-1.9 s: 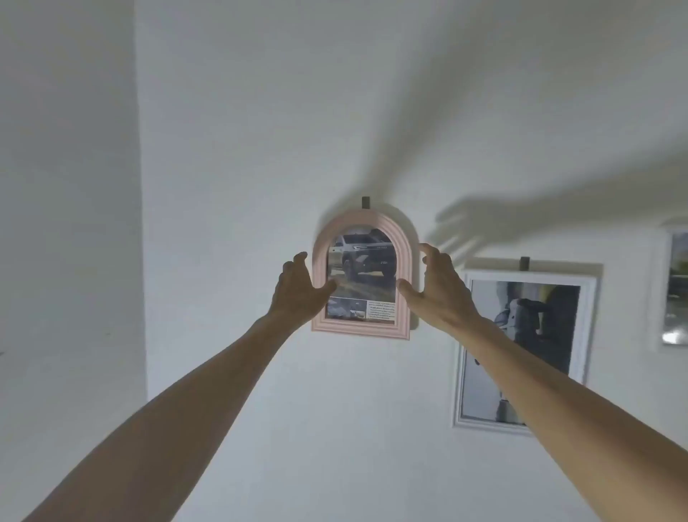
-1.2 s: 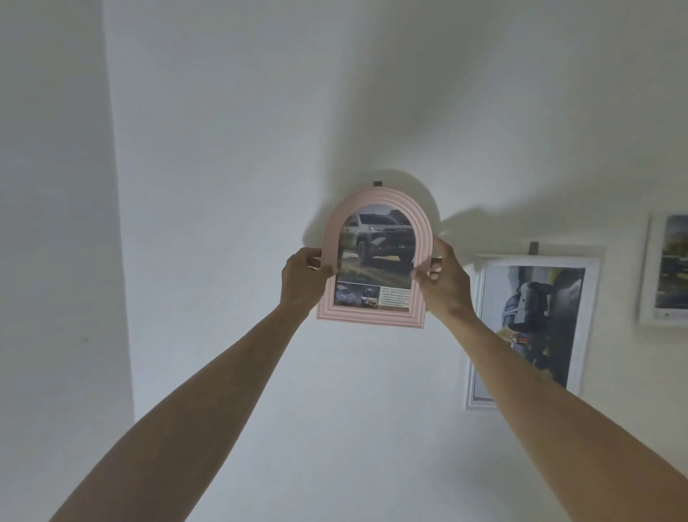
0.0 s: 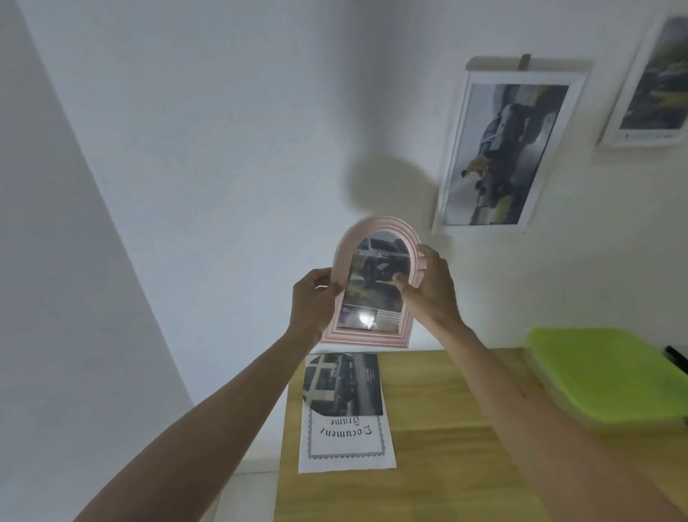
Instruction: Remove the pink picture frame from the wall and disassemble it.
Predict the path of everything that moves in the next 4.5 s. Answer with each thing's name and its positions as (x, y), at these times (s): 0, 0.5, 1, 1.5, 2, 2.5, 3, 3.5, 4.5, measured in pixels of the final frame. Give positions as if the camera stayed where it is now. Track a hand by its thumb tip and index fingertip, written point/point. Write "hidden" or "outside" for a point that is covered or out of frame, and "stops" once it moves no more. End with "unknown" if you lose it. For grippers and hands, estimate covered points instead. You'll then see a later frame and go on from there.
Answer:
pink arched picture frame: (373, 283) (360, 306) (376, 346) (374, 357) (360, 369) (381, 396) (443, 382) (459, 374) (423, 399)
brown arched backing board: hidden (361, 304) (376, 346) (374, 357) (360, 369) (381, 395) (446, 381) (464, 370) (501, 391)
arched brochure cutout with silver truck and dashboard: (374, 282) hidden hidden hidden hidden hidden hidden hidden (426, 395)
left hand: (344, 280)/(340, 271) (385, 339)/(383, 326) (342, 331)/(333, 307) (337, 354)/(330, 329) (326, 366)/(330, 345) (344, 390)/(348, 366) (410, 384)/(408, 369) (438, 381)/(415, 369) (410, 402)/(387, 382)
right hand: (393, 273)/(416, 245) (392, 298)/(391, 283) (424, 321)/(415, 299) (406, 317)/(403, 290) (396, 325)/(384, 305) (405, 329)/(403, 328) (459, 321)/(451, 316) (501, 371)/(497, 354) (510, 403)/(511, 381)

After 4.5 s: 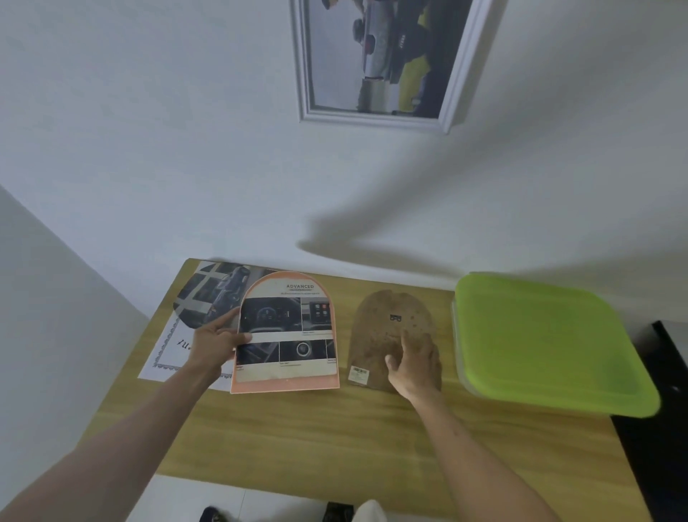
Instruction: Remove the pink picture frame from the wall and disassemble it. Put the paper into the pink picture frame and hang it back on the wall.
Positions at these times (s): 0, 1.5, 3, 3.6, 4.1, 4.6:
brown arched backing board: (392, 340) (409, 344) stops
arched brochure cutout with silver truck and dashboard: (286, 332) (282, 336) (359, 397) (508, 483) (514, 474) (517, 479)
left hand: (252, 338)/(241, 310) (267, 362)/(255, 346) (315, 392)/(320, 387) (443, 472)/(448, 464) (477, 495)/(471, 443) (458, 462)/(447, 422)
right hand: (392, 356)/(408, 331) (314, 367)/(331, 351) (403, 411)/(404, 402) (548, 492)/(549, 467) (523, 482)/(525, 455) (493, 460)/(497, 441)

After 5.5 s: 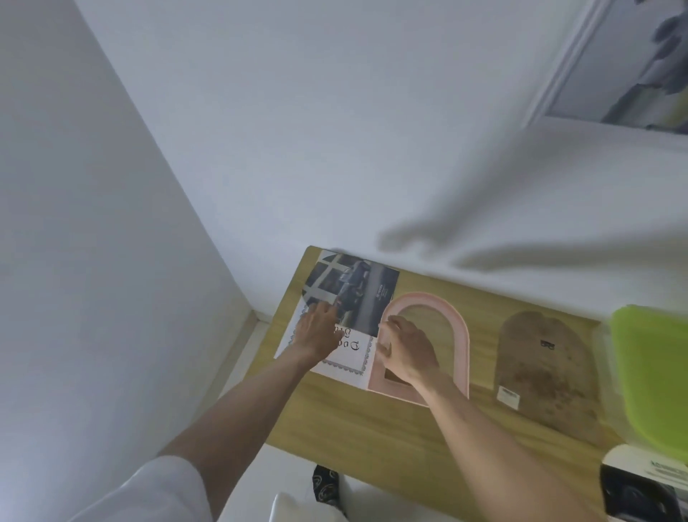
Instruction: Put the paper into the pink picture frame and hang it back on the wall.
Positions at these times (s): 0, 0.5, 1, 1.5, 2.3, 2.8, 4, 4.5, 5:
brown arched backing board: (548, 375) (548, 375) (548, 375) (548, 375) (548, 375) (548, 375) (548, 375) (545, 369) (454, 331)
arched paper with dark pickup truck photo: (350, 291) (349, 291) (338, 285) (365, 277) (421, 344) (418, 355) (420, 348) (412, 363) (412, 363)
left hand: (343, 329)/(337, 309) (329, 325)/(328, 302) (318, 312)/(320, 310) (345, 257)/(331, 239) (384, 331)/(392, 309) (396, 351)/(383, 321) (477, 344)/(470, 329) (516, 370)/(507, 364) (411, 346)/(419, 329)
right hand: (379, 342)/(382, 323) (346, 323)/(351, 303) (349, 322)/(343, 307) (403, 273)/(394, 251) (462, 355)/(465, 341) (460, 370)/(464, 351) (547, 389)/(564, 383) (567, 416)/(598, 413) (487, 377)/(499, 362)

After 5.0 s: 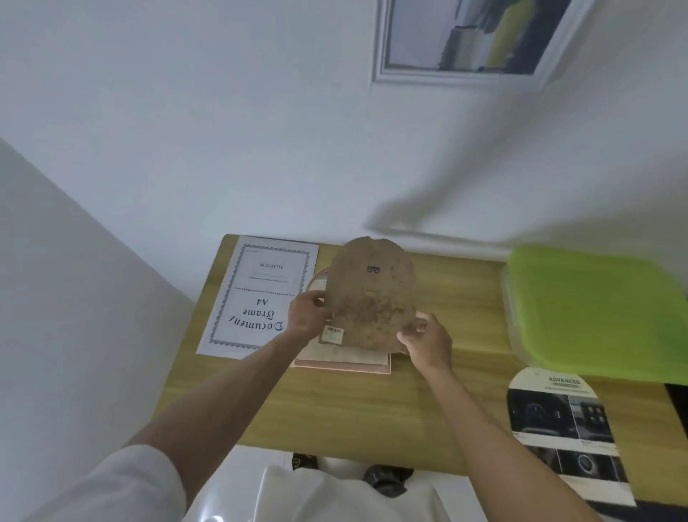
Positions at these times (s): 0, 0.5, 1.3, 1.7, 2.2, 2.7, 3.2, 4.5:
pink arched picture frame: (342, 327) (342, 327) (342, 327) (342, 327) (344, 324) (358, 309) (373, 272) outside
brown arched backing board: (370, 296) (342, 318) (343, 325) (343, 325) (344, 324) (359, 309) (376, 270) hidden
arched paper with dark pickup truck photo: (333, 347) hidden hidden hidden hidden hidden hidden outside
left hand: (326, 319)/(334, 300) (298, 342)/(300, 342) (304, 346)/(327, 278) (306, 341)/(328, 277) (317, 342)/(308, 299) (318, 300)/(309, 274) (345, 264)/(340, 250) outside
right hand: (399, 334)/(412, 317) (372, 357)/(387, 340) (374, 359)/(359, 283) (372, 354)/(356, 278) (369, 350)/(380, 311) (400, 308)/(401, 303) (406, 246)/(420, 229) unknown

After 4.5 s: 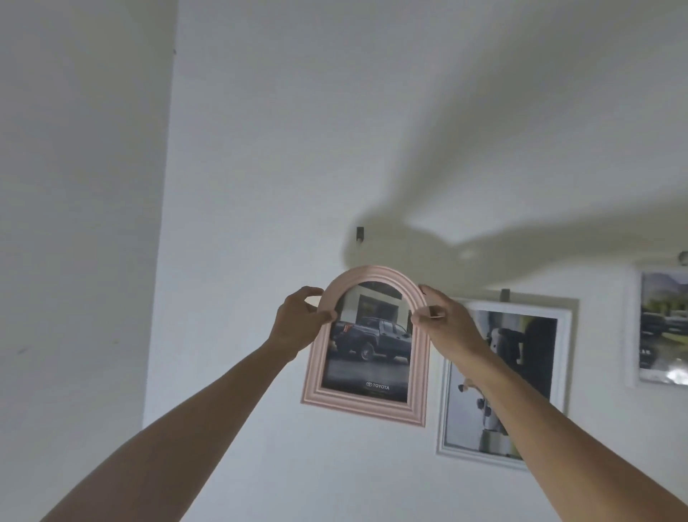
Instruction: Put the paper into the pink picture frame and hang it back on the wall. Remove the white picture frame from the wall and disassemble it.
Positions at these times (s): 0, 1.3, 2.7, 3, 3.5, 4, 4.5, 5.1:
pink arched picture frame: (369, 347) (353, 299) stops
arched paper with dark pickup truck photo: (369, 343) (353, 298) stops
white rectangular picture frame: (503, 383) (503, 383) (503, 383) (498, 379) (501, 383) (474, 468) outside outside
left hand: (336, 313)/(326, 294) (319, 280)/(319, 268) (441, 321)/(424, 293) (459, 351)/(435, 336) (449, 373)/(448, 362) (420, 456)/(414, 446) outside outside
right hand: (414, 313)/(419, 284) (394, 284)/(390, 260) (530, 306)/(560, 283) (554, 363)/(583, 340) (565, 376)/(570, 363) (538, 457)/(542, 439) outside outside

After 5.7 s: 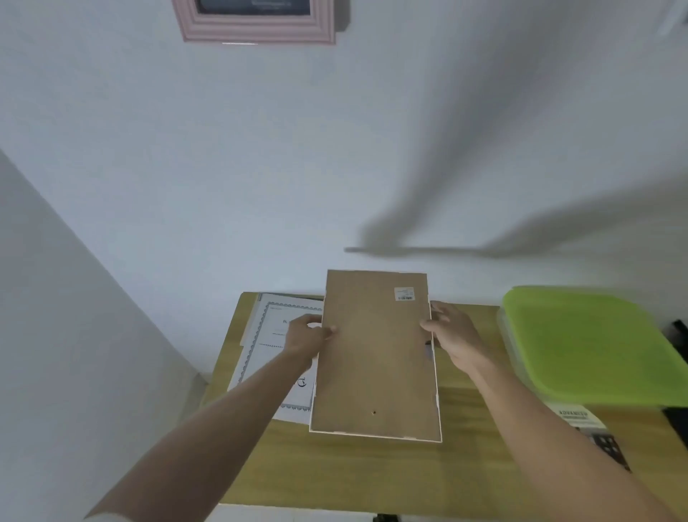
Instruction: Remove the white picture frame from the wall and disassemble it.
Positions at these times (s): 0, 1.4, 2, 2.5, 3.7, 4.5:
white rectangular picture frame: (376, 353) (379, 377) (370, 380) stops
brown rectangular backing board: (376, 353) (382, 373) (378, 370) (397, 365) (478, 361) (479, 362)
left hand: (335, 330)/(328, 322) (333, 381)/(334, 382) (334, 381)/(335, 382) (350, 368)/(352, 372) (441, 383)/(440, 378) (365, 374)/(352, 362)
right hand: (423, 326)/(422, 309) (419, 387)/(417, 379) (417, 384)/(419, 376) (436, 380)/(440, 372) (501, 386)/(504, 370) (424, 383)/(422, 368)

